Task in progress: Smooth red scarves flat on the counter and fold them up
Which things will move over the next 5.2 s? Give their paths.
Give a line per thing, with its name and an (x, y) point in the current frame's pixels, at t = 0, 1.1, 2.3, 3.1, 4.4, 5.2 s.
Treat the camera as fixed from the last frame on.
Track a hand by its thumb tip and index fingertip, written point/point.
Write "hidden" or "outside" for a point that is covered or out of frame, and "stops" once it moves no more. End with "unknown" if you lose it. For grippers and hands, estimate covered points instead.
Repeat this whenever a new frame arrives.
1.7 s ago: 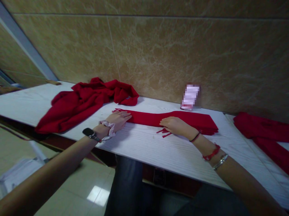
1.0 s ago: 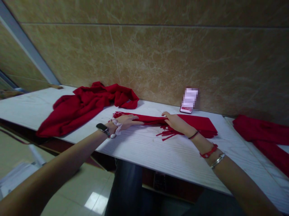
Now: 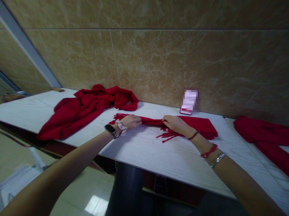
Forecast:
red fringed scarf: (158, 122) (161, 122) (196, 124) (162, 122) (155, 117) (192, 118)
right hand: (164, 122)/(163, 123) (167, 126)/(166, 126) (222, 122)/(211, 114) (170, 126)/(167, 121) (149, 96)/(147, 95) (217, 109)/(220, 106)

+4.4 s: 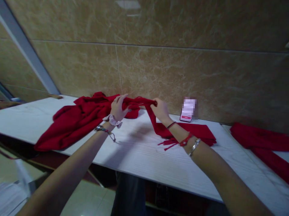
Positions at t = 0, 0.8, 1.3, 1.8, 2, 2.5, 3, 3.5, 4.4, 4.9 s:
red fringed scarf: (158, 125) (193, 125) (195, 131) (195, 132) (197, 132) (190, 131) stops
left hand: (130, 105)/(127, 95) (182, 119)/(180, 114) (181, 127)/(181, 115) (178, 133)/(183, 127) (182, 132)/(185, 129) (178, 130)/(181, 130) (177, 133)/(178, 133) (175, 134)/(176, 134) (191, 134)/(190, 125) (185, 137)/(185, 127)
right hand: (152, 104)/(150, 103) (216, 116)/(218, 114) (217, 128)/(221, 127) unknown

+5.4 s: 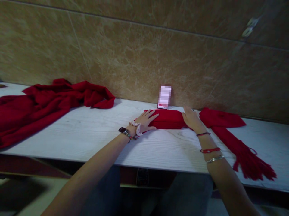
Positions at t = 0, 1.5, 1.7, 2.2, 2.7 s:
red fringed scarf: (167, 119) (161, 118) (161, 118) (157, 116) (158, 114)
left hand: (155, 128)/(158, 115) (152, 126)/(156, 113) (151, 126)/(156, 113) (145, 123)/(150, 110) (146, 118)/(148, 110)
right hand: (182, 113)/(181, 108) (169, 130)/(168, 112) (168, 130)/(165, 114) (168, 128)/(166, 111) unknown

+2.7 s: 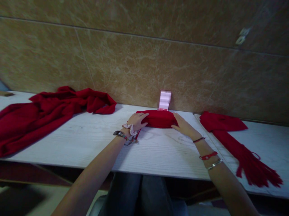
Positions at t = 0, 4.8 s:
red fringed scarf: (159, 119) (149, 121)
left hand: (147, 123)/(149, 114) (130, 112)/(129, 108)

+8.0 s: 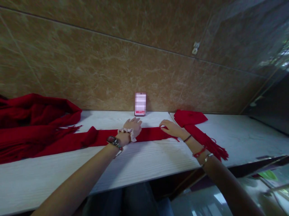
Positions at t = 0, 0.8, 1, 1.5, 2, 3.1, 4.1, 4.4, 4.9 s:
left hand: (138, 129)/(140, 125) (143, 134)/(144, 129) stops
right hand: (162, 130)/(159, 129) (162, 135)/(162, 138) (170, 131)/(170, 133) (165, 139)/(167, 141) (163, 140)/(160, 137) (163, 132)/(159, 127) (170, 127)/(167, 126) (165, 135)/(159, 132) (165, 138)/(160, 137)

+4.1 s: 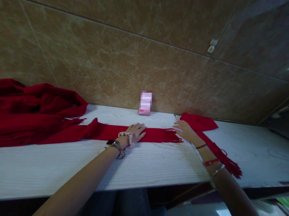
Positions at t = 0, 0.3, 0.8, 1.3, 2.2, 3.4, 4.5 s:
right hand: (175, 129)/(171, 128) (168, 138)/(162, 134) (167, 142)/(162, 139) (175, 135)/(170, 134) (173, 143)/(167, 142) (164, 135)/(160, 128) (178, 128)/(175, 127)

